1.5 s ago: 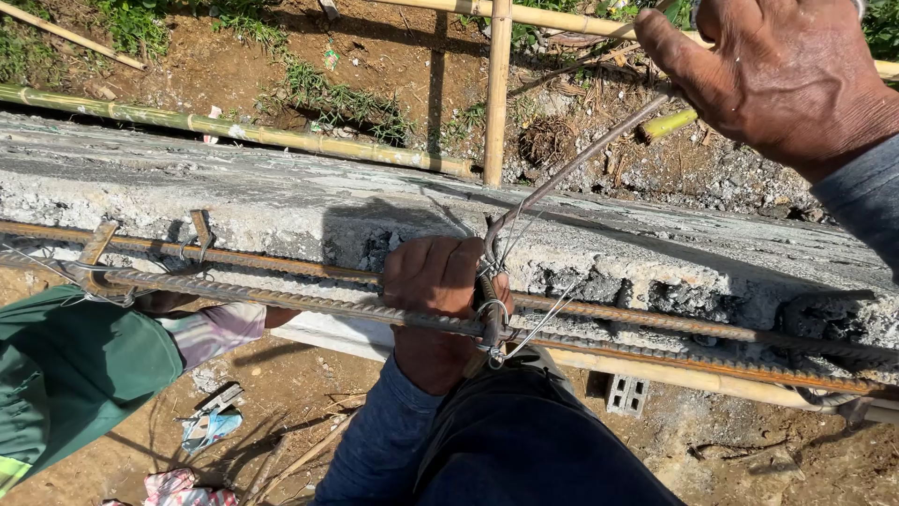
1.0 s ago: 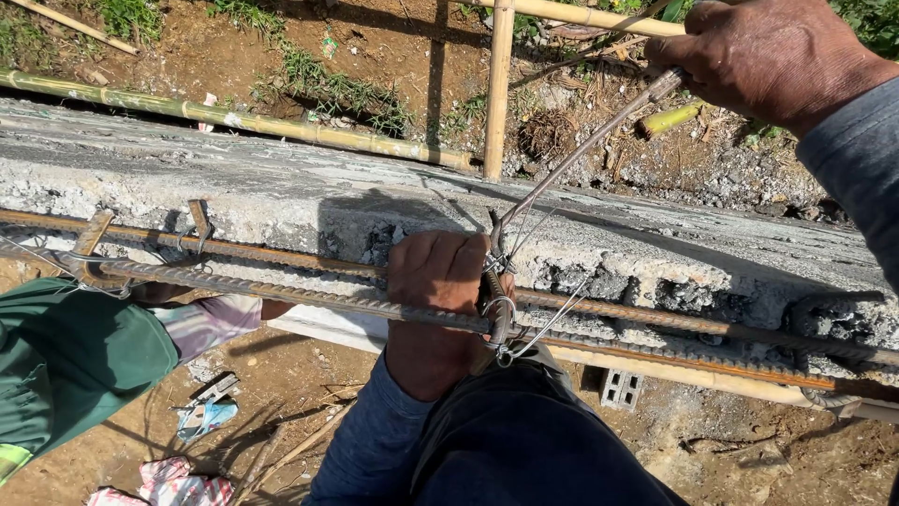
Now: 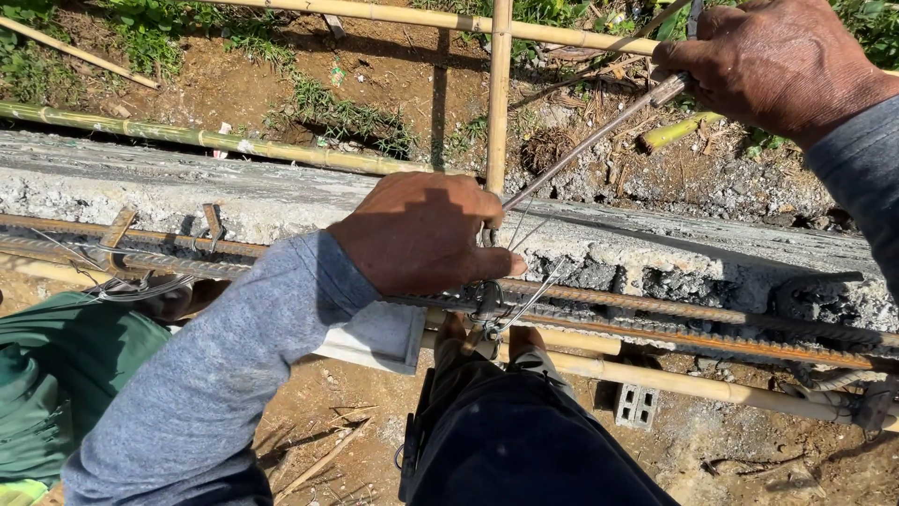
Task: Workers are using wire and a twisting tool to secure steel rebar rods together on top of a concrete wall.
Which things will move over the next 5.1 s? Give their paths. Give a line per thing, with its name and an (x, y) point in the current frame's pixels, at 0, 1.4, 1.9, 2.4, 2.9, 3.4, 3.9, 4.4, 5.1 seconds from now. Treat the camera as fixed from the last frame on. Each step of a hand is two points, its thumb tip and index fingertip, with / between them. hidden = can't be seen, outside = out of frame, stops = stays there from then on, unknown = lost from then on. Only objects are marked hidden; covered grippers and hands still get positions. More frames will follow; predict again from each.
steel hook twisting tool with loop handle: (621, 119) (685, 226) (726, 312) (646, 304) (411, 282) (220, 176) (278, 247) (269, 277) (344, 207)
thin steel tie wire: (508, 242) (500, 269) (510, 265) (500, 280) hidden hidden hidden (522, 263) (530, 252)
left hand: (510, 267)/(485, 227) (515, 253)/(480, 258) (522, 252)/(490, 255) (521, 242)/(497, 247) (520, 231)/(502, 222) (101, 268)/(117, 262) (128, 180)/(138, 211) (155, 260)/(171, 248) (256, 198)/(283, 188)
right hand: (696, 83)/(672, 50) (819, 239)/(819, 203) (834, 304)/(822, 275) unknown

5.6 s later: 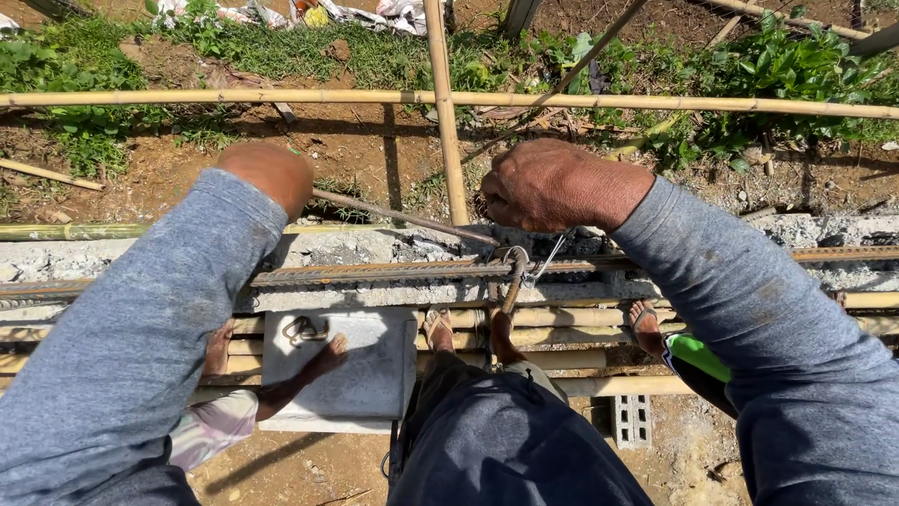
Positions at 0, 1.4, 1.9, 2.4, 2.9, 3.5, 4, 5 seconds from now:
steel hook twisting tool with loop handle: (365, 207) (361, 187) (443, 132) (768, 292) (654, 407) (623, 311) (612, 289) (627, 254)
thin steel tie wire: (494, 228) (508, 199) (503, 236) stops
left hand: (280, 194)/(282, 191) (286, 189)/(297, 186) (374, 250)/(381, 251) (648, 445)/(652, 450) (478, 306)/(477, 287) (492, 239)/(484, 229) (495, 231)/(490, 226) (495, 234)/(491, 226)
right hand: (491, 210)/(504, 200) (505, 187)/(493, 181) (636, 89)/(622, 77) (652, 402)/(619, 370) (695, 454)/(699, 436) (644, 392)/(670, 357) (660, 369)/(672, 335) (707, 307)/(687, 267)

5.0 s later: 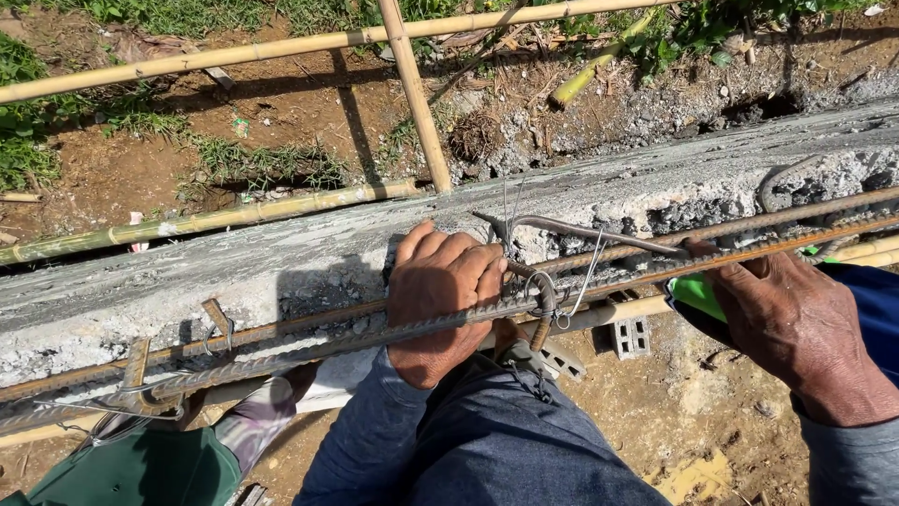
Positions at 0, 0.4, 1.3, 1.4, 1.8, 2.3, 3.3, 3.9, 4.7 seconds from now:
steel hook twisting tool with loop handle: (639, 243) (642, 245) (639, 250) (639, 250) (636, 262) (642, 262) (632, 302) (658, 282) (776, 205)
right hand: (728, 296)/(706, 257) (714, 298)/(697, 243) (712, 324)/(700, 238) (714, 326)/(703, 239) (724, 343)/(713, 272) (709, 338)/(728, 308) (691, 346)/(687, 320) (648, 342)/(642, 357) (845, 257)/(857, 269)

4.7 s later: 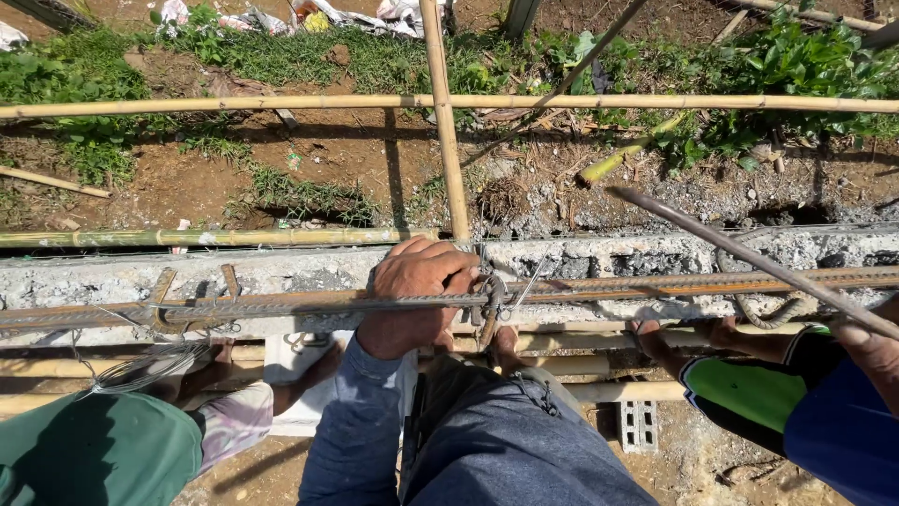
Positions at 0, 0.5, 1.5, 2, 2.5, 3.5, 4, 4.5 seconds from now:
steel hook twisting tool with loop handle: (759, 261) (643, 248) (686, 276) (703, 269) (652, 268) (284, 266) (460, 262) (714, 185)
thin steel tie wire: (482, 260) (500, 262) (504, 257) (496, 269) (488, 284) (493, 290) stops
left hand: (473, 270)/(473, 261) (491, 280)/(495, 267) (495, 292)/(498, 262) (490, 295)/(480, 290) (479, 293)/(485, 272) (479, 262)/(464, 252) (493, 286)/(464, 250) (430, 380)/(435, 329)
right hand: (822, 318)/(836, 332) (695, 258)/(717, 264) (756, 272)/(732, 264) (806, 239)/(777, 217) unknown

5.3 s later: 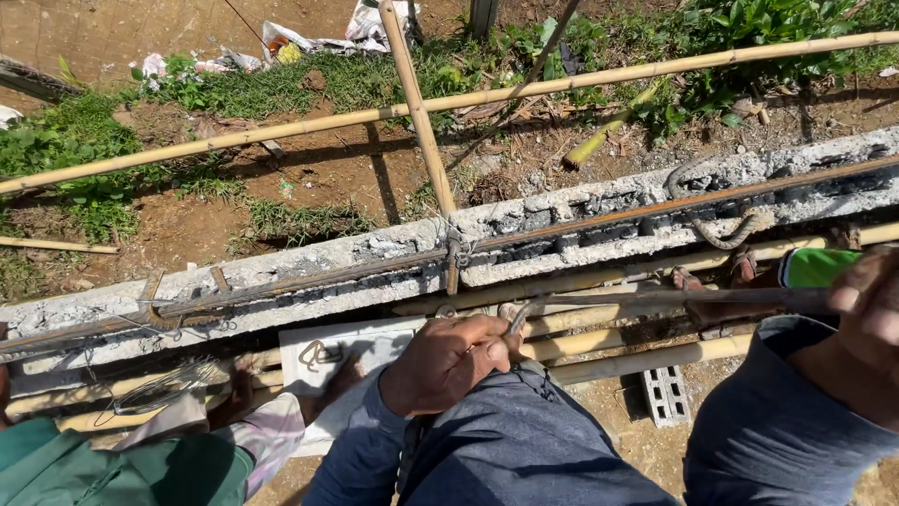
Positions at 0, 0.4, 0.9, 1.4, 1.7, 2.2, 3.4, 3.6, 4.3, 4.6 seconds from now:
steel hook twisting tool with loop handle: (702, 298) (667, 265) (608, 209) (546, 233) (450, 105) (537, 191) (226, 154) (180, 288) (243, 298) (249, 266)
left hand: (492, 338)/(503, 334) (446, 286)/(428, 270) (429, 270)/(422, 258) (431, 266)/(422, 260) (432, 263)/(421, 250) (458, 269)/(447, 267) (455, 306)/(443, 282) (385, 353)/(382, 341) (325, 361)/(330, 353) (375, 369)/(378, 363)

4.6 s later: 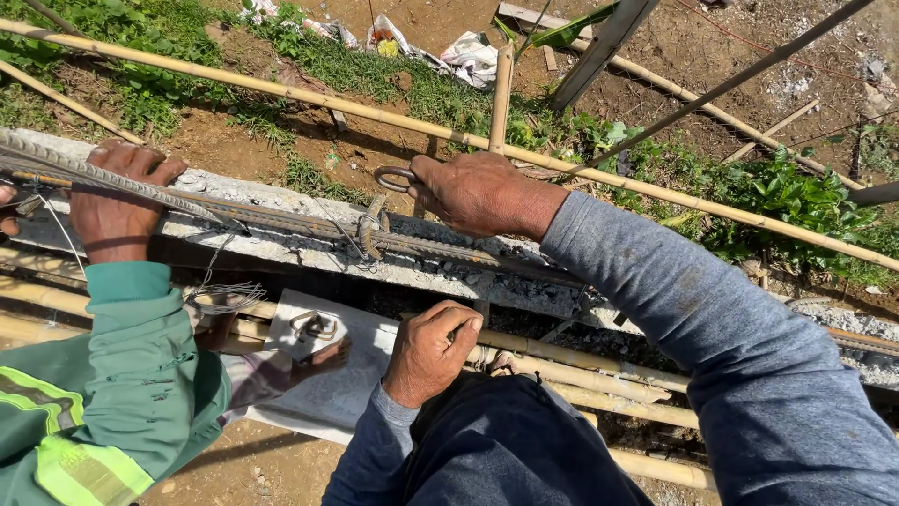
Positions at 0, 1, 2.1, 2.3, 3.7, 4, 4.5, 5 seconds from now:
steel hook twisting tool with loop handle: (400, 180) (446, 109) outside outside (662, 346) (649, 337) (648, 332) (640, 330)
left hand: (476, 322)/(474, 319) (514, 305)/(519, 284) (550, 286)/(550, 253) (535, 280)/(536, 248) (351, 328)/(350, 326) (197, 309)/(192, 301) (199, 301)/(206, 305) (168, 313)/(171, 314)
right hand: (414, 202)/(425, 187) (464, 131)/(478, 118) outside (891, 384)/(888, 384) (639, 342)/(641, 331) (631, 335)/(635, 327) (629, 326)/(633, 322) (622, 321)/(626, 322)

